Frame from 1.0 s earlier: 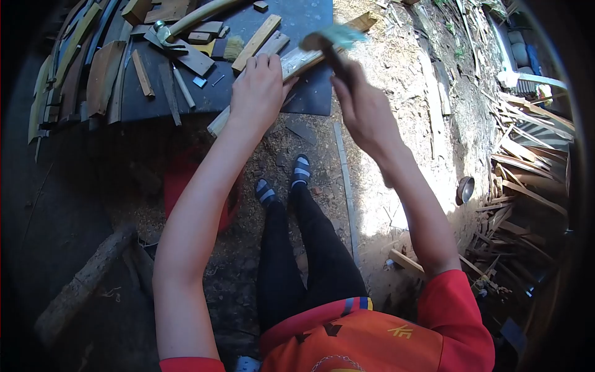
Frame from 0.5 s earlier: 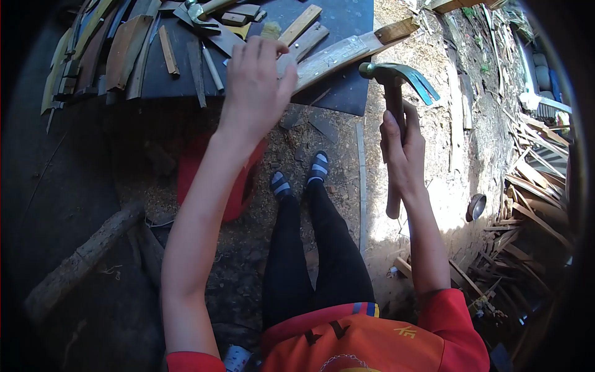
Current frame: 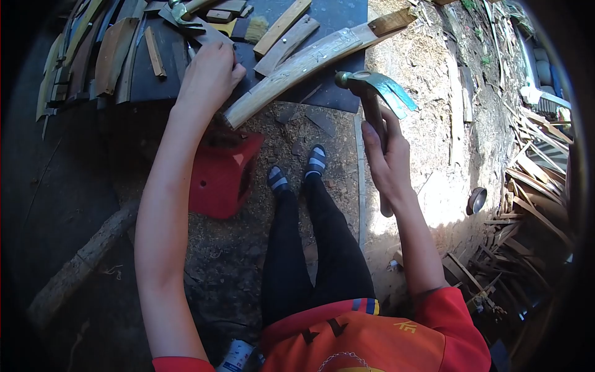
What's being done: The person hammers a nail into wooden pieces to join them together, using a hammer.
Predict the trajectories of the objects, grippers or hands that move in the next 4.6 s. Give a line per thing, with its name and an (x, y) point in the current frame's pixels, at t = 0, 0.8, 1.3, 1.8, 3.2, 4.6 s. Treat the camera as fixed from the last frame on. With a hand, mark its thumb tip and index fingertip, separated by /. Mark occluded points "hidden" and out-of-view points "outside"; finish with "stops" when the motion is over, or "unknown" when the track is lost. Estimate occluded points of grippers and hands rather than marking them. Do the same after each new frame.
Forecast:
claw hammer with blue-green head and dark wooden handle: (374, 121) (391, 124) (388, 130) (392, 125) (377, 95) (393, 110)
small metal nail: hidden (292, 42) (303, 46) (312, 50) (320, 57) (315, 61)
left hand: (236, 64)/(226, 58) (280, 54)/(286, 47) (305, 52)/(304, 43) (314, 57)/(308, 48) (319, 63)/(312, 56) (304, 85)/(289, 40)
right hand: (365, 127)/(371, 109) (385, 126)/(387, 111) (383, 132)/(384, 120) (387, 126)/(387, 111) (369, 96)/(372, 78) (386, 113)/(391, 95)

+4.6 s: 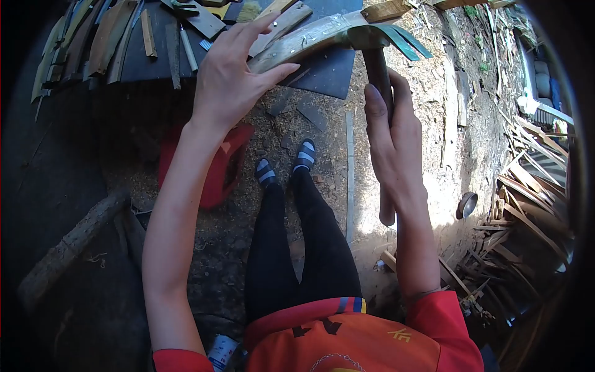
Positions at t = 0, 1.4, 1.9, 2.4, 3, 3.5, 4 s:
claw hammer with blue-green head and dark wooden handle: (379, 88) (420, 45) (475, 59) (340, 75) (362, 76) (366, 99) (375, 98)
left hand: (289, 62)/(276, 18) (254, 80)/(241, 64) (253, 81)/(241, 67) (254, 79)/(242, 66) (256, 83)/(243, 68) (205, 49)/(193, 43) (210, 44)/(191, 40)
right hand: (372, 89)/(378, 74) (389, 63)/(400, 28) (419, 58)/(419, 32) (350, 68)/(360, 55) (349, 71)/(358, 64) (356, 98)/(361, 89) (369, 95)/(374, 90)

